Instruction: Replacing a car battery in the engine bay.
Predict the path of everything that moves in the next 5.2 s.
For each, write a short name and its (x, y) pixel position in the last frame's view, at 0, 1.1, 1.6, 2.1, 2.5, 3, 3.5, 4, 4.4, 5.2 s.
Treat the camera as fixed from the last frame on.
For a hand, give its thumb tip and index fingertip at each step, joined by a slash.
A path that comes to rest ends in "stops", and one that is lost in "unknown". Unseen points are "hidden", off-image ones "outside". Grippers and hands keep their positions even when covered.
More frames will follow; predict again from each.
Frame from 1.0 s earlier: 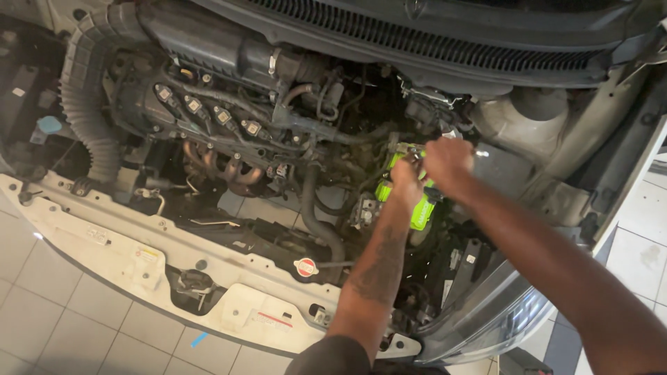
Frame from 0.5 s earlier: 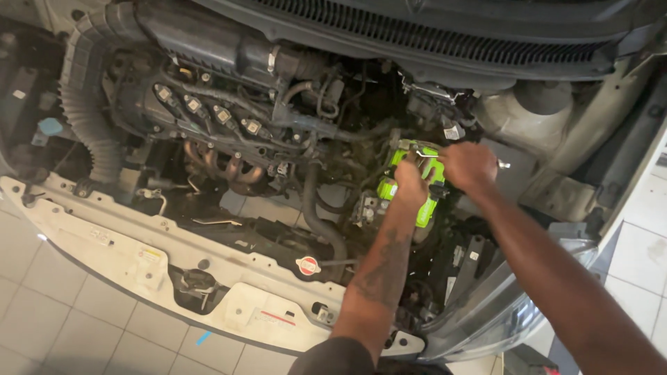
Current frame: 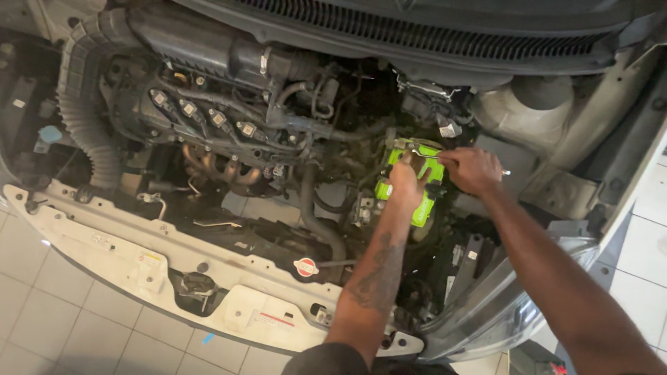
silver ring spanner: (461, 162) (461, 161) (449, 154) (458, 161) (467, 191) (463, 219) (404, 217) (408, 210) (409, 189) (407, 150)
left hand: (407, 154)/(415, 150) (408, 151)/(416, 144) (397, 152)/(413, 146) (403, 153)/(413, 148) (382, 160)/(385, 130) (382, 169)/(380, 136) (364, 228)/(360, 193) (364, 216)/(359, 183) (377, 180)/(378, 180) (364, 145)/(370, 131)
right hand: (442, 162)/(440, 159) (439, 158)/(440, 153) (432, 156)/(435, 158) (437, 158)/(437, 153) (447, 184)/(448, 175) (447, 212)/(449, 202) (384, 220)/(390, 209) (393, 210)/(402, 195) (392, 189)/(401, 182) (390, 154)/(396, 140)

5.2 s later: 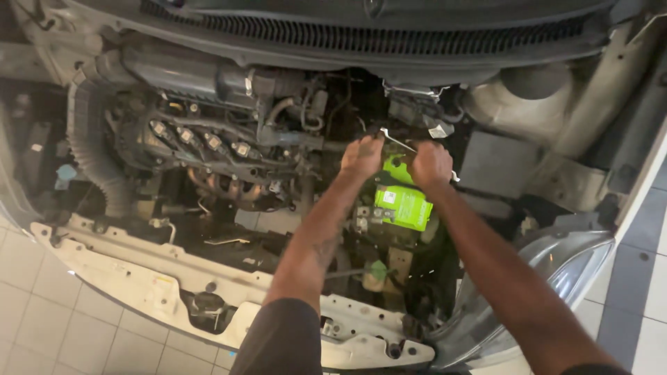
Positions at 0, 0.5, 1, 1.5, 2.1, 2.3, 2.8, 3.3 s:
silver ring spanner: (419, 154) (431, 226) outside outside outside outside outside outside
left hand: (375, 151)/(380, 137) (372, 223)/(366, 208) outside outside outside outside outside outside
right hand: (400, 158)/(406, 145) (413, 230)/(419, 218) outside outside outside outside outside outside

